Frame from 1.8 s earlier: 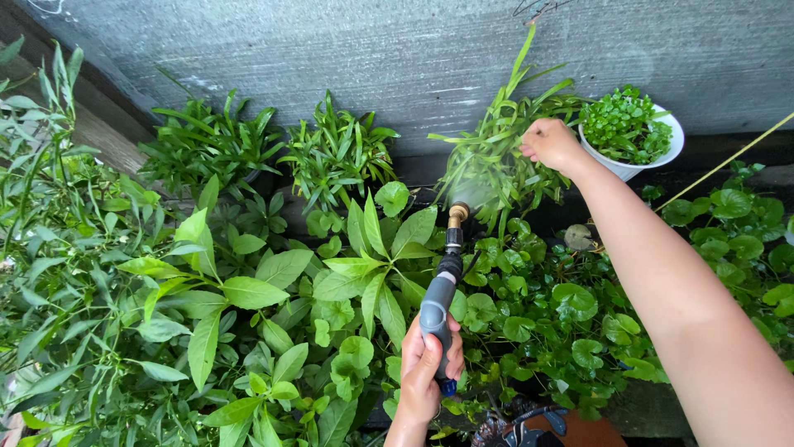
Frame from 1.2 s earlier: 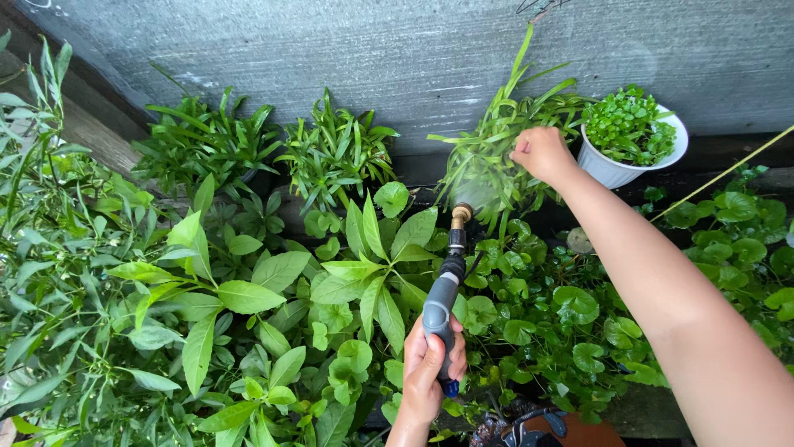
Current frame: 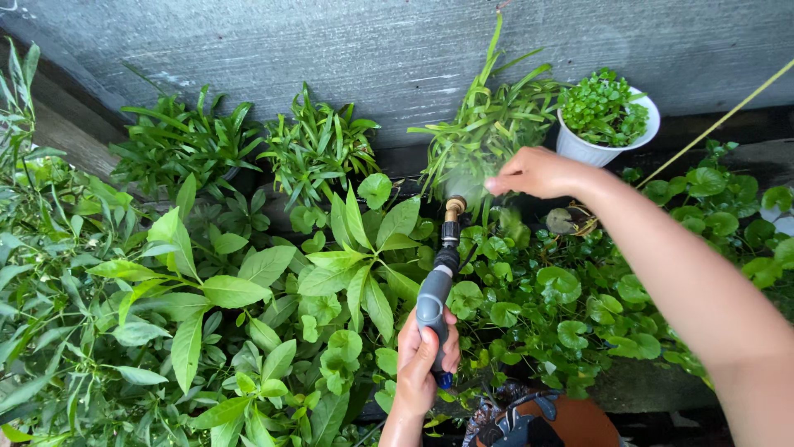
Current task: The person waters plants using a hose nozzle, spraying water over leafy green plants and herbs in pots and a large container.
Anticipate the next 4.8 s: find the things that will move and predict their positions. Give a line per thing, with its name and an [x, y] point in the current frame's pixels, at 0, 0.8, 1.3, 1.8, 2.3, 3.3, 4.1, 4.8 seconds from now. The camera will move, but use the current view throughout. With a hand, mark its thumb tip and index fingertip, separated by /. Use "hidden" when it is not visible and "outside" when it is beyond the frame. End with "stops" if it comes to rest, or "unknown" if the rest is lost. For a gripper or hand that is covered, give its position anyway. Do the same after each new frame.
grey spray nozzle with brass tip: [435, 289] [440, 300] [444, 302] [443, 301] [441, 302] [442, 304] [441, 301] [436, 298]
left hand: [427, 328]/[450, 319] [429, 338]/[452, 330] [434, 339]/[455, 332] [432, 340]/[454, 334] [429, 340]/[451, 334] [431, 343]/[453, 337] [430, 341]/[452, 333] [426, 335]/[449, 330]
right hand: [492, 188]/[497, 192] [512, 180]/[512, 180] [505, 179]/[511, 178] [505, 180]/[517, 178] [501, 179]/[511, 179] [500, 189]/[508, 182] [488, 200]/[488, 190] [500, 179]/[509, 180]

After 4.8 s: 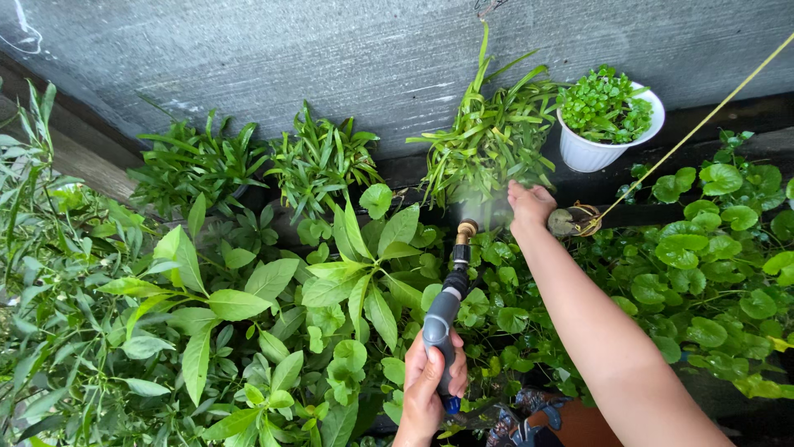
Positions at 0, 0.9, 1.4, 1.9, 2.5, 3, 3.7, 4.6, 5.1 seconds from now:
grey spray nozzle with brass tip: [443, 309] [433, 317] [404, 330] [330, 339] [327, 330] [321, 330] [324, 331] [325, 333] [346, 330]
left hand: [433, 348]/[457, 341] [422, 358]/[447, 349] [397, 376]/[424, 362] [328, 391]/[357, 367] [325, 378]/[354, 356] [320, 377]/[349, 355] [322, 377]/[350, 356] [325, 377]/[352, 357] [344, 382]/[371, 360]
right hand: [512, 182]/[522, 183] [504, 243]/[496, 234] [480, 199]/[478, 190] [404, 166]/[404, 161] [379, 152]/[376, 148] [373, 157]/[376, 148] [371, 161]/[376, 157] [393, 160]/[388, 155] [470, 163]/[469, 152]

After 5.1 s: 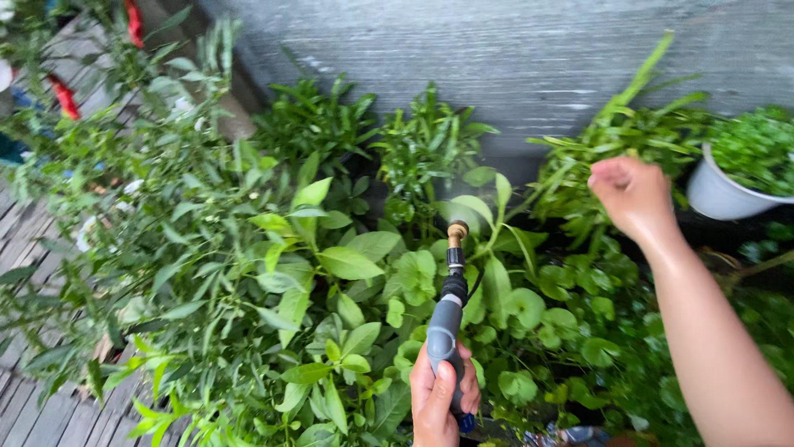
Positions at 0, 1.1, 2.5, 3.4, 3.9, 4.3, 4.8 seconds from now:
grey spray nozzle with brass tip: [447, 315] [460, 343] [394, 341] [394, 341] [409, 344] [399, 351] [399, 350]
potted plant with narrow green leaves: [431, 145] [431, 145] [431, 143] [465, 145] stops
left hand: [442, 366]/[464, 352] [456, 394]/[474, 377] [397, 391]/[417, 370] [397, 390]/[418, 370] [411, 392]/[431, 373] [400, 403]/[421, 381] [399, 402]/[421, 379]
right hand: [592, 180]/[592, 168] [588, 189]/[583, 189] [456, 155]/[459, 161] [499, 153]/[507, 150] [421, 188]/[419, 184] [443, 183]/[437, 176] [465, 115]/[463, 115]

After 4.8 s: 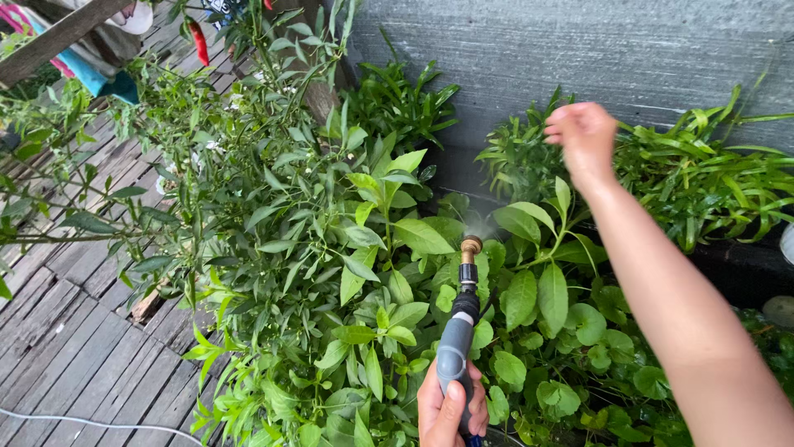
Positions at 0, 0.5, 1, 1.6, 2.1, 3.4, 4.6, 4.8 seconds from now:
grey spray nozzle with brass tip: [457, 337] [486, 324] [493, 320] [465, 319] [470, 313] [470, 309] [548, 384] [563, 392]
left hand: [453, 385]/[472, 370] [483, 373]/[499, 362] [490, 367]/[505, 358] [468, 364]/[482, 354] [470, 355]/[485, 347] [472, 348]/[487, 342] [550, 436]/[560, 426] [571, 445]/[578, 436]
right hand: [553, 122]/[550, 121] [614, 125]/[614, 119] [531, 176]/[538, 153] [513, 144]/[513, 140] [503, 152]/[504, 147] [493, 132]/[485, 135] [721, 253]/[736, 238] [697, 316]/[730, 246]

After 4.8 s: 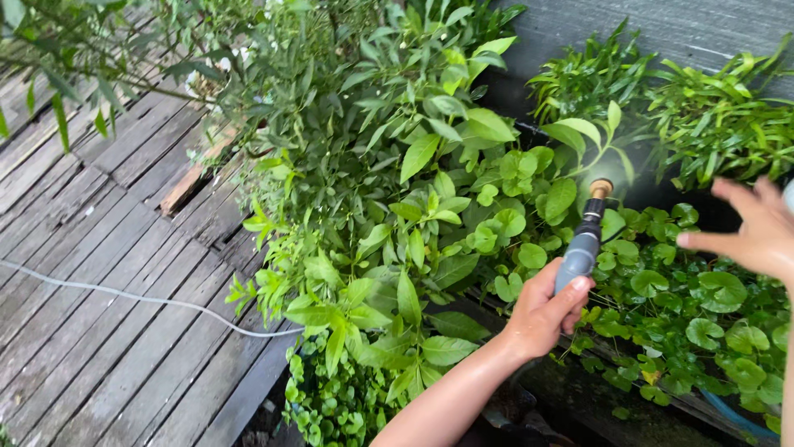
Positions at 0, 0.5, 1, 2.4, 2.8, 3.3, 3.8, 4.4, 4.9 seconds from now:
grey spray nozzle with brass tip: [582, 250] [597, 264] [635, 264] [718, 274] [739, 306] [679, 317] [615, 309] [633, 304] [630, 303]
thin grey garden hose: [161, 300] [161, 300] [161, 300] [482, 358] [501, 341] [502, 337] [470, 336] [475, 342] [468, 341]
left hand: [583, 283]/[587, 286] [606, 300]/[601, 285] [642, 329]/[620, 283] [487, 365]/[481, 374] [504, 348]/[501, 324] [502, 346]/[507, 336] [468, 342]/[475, 330] [466, 349]/[471, 335] [454, 348]/[462, 335]
right hand: [692, 234]/[733, 175] [616, 339]/[613, 284] [634, 318]/[642, 265] [705, 302]/[713, 293] [727, 325]/[728, 322] [673, 344]/[677, 337] [608, 331]/[616, 330] [625, 325]/[630, 326] [625, 327]/[629, 321]

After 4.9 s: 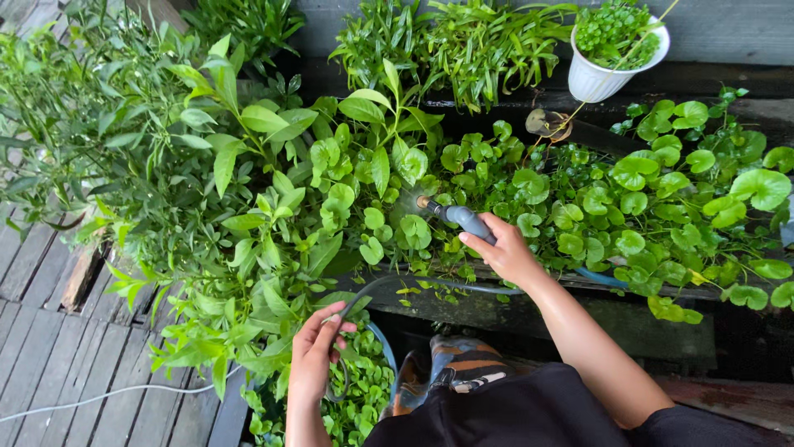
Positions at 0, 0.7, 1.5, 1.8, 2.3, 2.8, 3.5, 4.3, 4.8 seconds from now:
grey spray nozzle with brass tip: [462, 217] [454, 214] [458, 210] [453, 213] [454, 210] [453, 210] [455, 209] [453, 206] [454, 202]
thin grey garden hose: [347, 308] [330, 305] [327, 298] [325, 302] [319, 308] [320, 308] [315, 311] [310, 315] [305, 322]
left hand: [334, 320]/[343, 304] [317, 314]/[327, 299] [311, 307]/[323, 295] [310, 309]/[323, 295] [304, 314]/[318, 301] [303, 316]/[317, 302] [300, 318]/[315, 305] [296, 322]/[311, 310] [293, 327]/[308, 313]
right hand: [462, 239]/[468, 233] [460, 232]/[463, 234] [471, 223]/[466, 226] [468, 223]/[465, 229] [468, 220]/[464, 228] [468, 219]/[466, 228] [469, 219]/[466, 226] [466, 216]/[464, 223] [466, 212]/[464, 219]

